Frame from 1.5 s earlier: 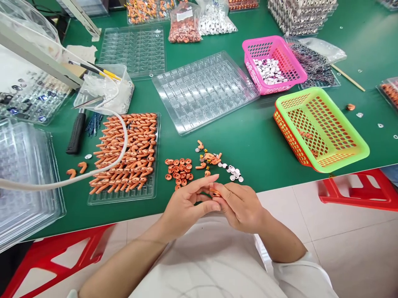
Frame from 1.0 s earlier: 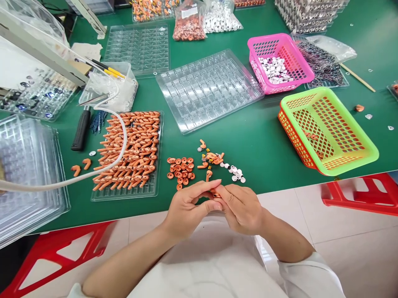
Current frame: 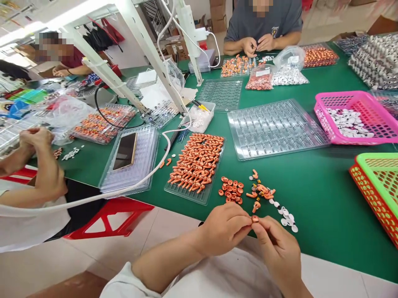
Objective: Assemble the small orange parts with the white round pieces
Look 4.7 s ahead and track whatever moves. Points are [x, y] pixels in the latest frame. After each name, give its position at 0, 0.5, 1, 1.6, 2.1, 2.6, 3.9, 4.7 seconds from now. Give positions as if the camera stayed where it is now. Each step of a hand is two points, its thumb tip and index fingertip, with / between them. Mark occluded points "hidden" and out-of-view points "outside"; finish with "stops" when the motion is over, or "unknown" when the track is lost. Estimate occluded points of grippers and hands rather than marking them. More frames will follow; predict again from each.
orange earbud shell: [255, 219] [203, 191] hidden hidden hidden hidden hidden hidden
orange earbud shell with wired parts: [256, 206] [256, 206] [256, 206] [256, 206] [264, 205] [271, 220] [279, 234] [265, 239]
left hand: [251, 226]/[255, 226] [199, 194]/[201, 192] [204, 190]/[203, 192] [239, 206]/[240, 205] [247, 201]/[256, 198] [269, 227]/[270, 222] [263, 226]/[270, 227] [255, 229]/[256, 236]
right hand: [256, 226]/[251, 227] [270, 233]/[260, 226] [273, 234]/[263, 229] [286, 216]/[281, 212] [266, 213]/[262, 208] [273, 229]/[274, 214] [273, 231]/[272, 231] [268, 238]/[264, 244]

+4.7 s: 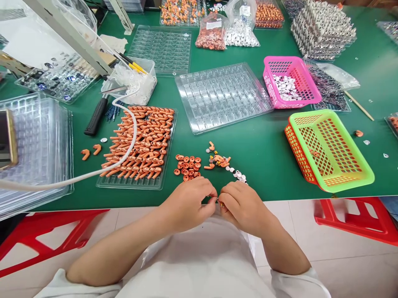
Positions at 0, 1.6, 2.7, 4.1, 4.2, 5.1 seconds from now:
orange earbud shell with wired parts: [221, 204] [229, 209] [240, 215] [245, 209] [244, 210] [239, 204]
left hand: [212, 198]/[214, 203] [123, 62]/[121, 78] [227, 167]/[229, 167] [231, 167]/[230, 171] [230, 167]/[228, 171] [230, 177]/[234, 174]
right hand: [224, 201]/[221, 208] [228, 208]/[224, 212] [236, 213]/[235, 217] [241, 207]/[240, 211] [241, 207]/[239, 211] [233, 201]/[232, 202]

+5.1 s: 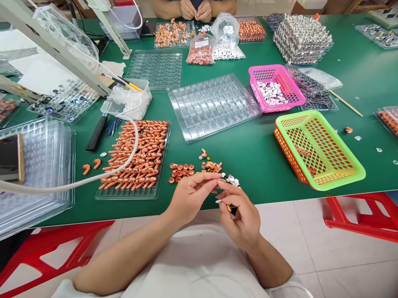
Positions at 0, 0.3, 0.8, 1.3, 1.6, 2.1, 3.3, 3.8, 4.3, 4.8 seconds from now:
orange earbud shell with wired parts: [228, 208] [222, 209] [222, 207] [225, 194] [224, 194] [223, 195] [223, 197] [223, 201] [217, 201] [219, 198]
white round piece: [223, 175] [211, 189] [209, 197] [213, 194] [211, 195] [213, 194] [214, 194] [219, 201] hidden hidden
left hand: [218, 182]/[223, 178] [211, 189]/[213, 188] [211, 201]/[214, 194] [211, 199]/[217, 192] [209, 199]/[216, 192] [209, 197]/[217, 193] [214, 200]/[218, 190] [214, 202]/[218, 203] [212, 197]/[215, 200] [215, 199]/[220, 199]
right hand: [223, 205]/[220, 206] [218, 206]/[214, 207] [218, 205]/[216, 209] [219, 194]/[219, 201] [218, 195]/[218, 201] [217, 196]/[219, 202] [219, 197]/[219, 202] [221, 206]/[219, 198] [217, 208]/[218, 200] [224, 202]/[220, 198]

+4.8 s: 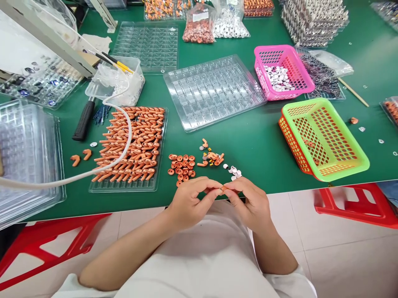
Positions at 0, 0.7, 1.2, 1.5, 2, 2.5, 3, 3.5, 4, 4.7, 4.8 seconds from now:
white round piece: hidden [225, 201] [228, 199] [223, 195] [225, 192] [224, 192] [224, 193] [224, 194] [224, 194] [222, 192] [222, 189]
left hand: [218, 191]/[224, 191] [217, 196]/[223, 182] [223, 197]/[225, 196] [222, 190]/[225, 184] [224, 187]/[227, 180] [224, 189]/[229, 183] [219, 188]/[228, 183] [222, 191]/[232, 184] [223, 188]/[227, 183] [223, 187]/[227, 184] [223, 182]/[226, 181]

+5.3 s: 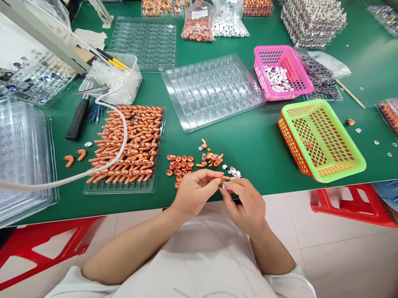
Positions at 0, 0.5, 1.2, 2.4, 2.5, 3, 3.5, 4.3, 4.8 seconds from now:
orange earbud shell with wired parts: [225, 180] [227, 179] [226, 179] [226, 194] [228, 192] [228, 193] [222, 199] hidden hidden
white round piece: [223, 186] [223, 187] [224, 186] [218, 196] [220, 193] [219, 189] [213, 198] [215, 200] [222, 191]
round orange cap: hidden hidden hidden hidden hidden hidden hidden [190, 166] [218, 172]
left hand: [222, 180]/[225, 178] [221, 181]/[226, 177] [220, 182]/[224, 177] [222, 191]/[222, 189] [222, 193]/[224, 186] [218, 192]/[222, 192] [207, 199]/[212, 192] [191, 153]/[191, 157] [218, 173]/[222, 171]
right hand: [225, 191]/[222, 187] [227, 188]/[226, 186] [227, 190]/[226, 186] [225, 197]/[219, 193] [226, 194]/[222, 192] [225, 192]/[223, 194] [220, 198]/[220, 203] [221, 200]/[221, 206] [226, 194]/[222, 194]

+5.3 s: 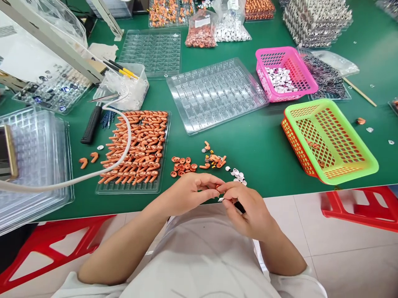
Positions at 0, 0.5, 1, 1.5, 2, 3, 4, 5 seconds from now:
orange earbud shell with wired parts: hidden [229, 197] [228, 200] [227, 203] [226, 206] [226, 193] [217, 194] [218, 193]
white round piece: [221, 199] [223, 188] [224, 191] hidden hidden hidden hidden hidden
left hand: [221, 193]/[229, 189] [223, 191]/[227, 186] [222, 194]/[232, 188] [221, 192]/[230, 188] [217, 196]/[229, 193] [221, 190]/[221, 187] [211, 192]/[216, 192] [216, 196]/[224, 189]
right hand: [228, 202]/[225, 206] [226, 189]/[229, 194] [228, 191]/[231, 196] [225, 189]/[229, 194] [220, 194]/[227, 197] [223, 197]/[225, 194] [217, 200]/[215, 197] [225, 193]/[221, 198]

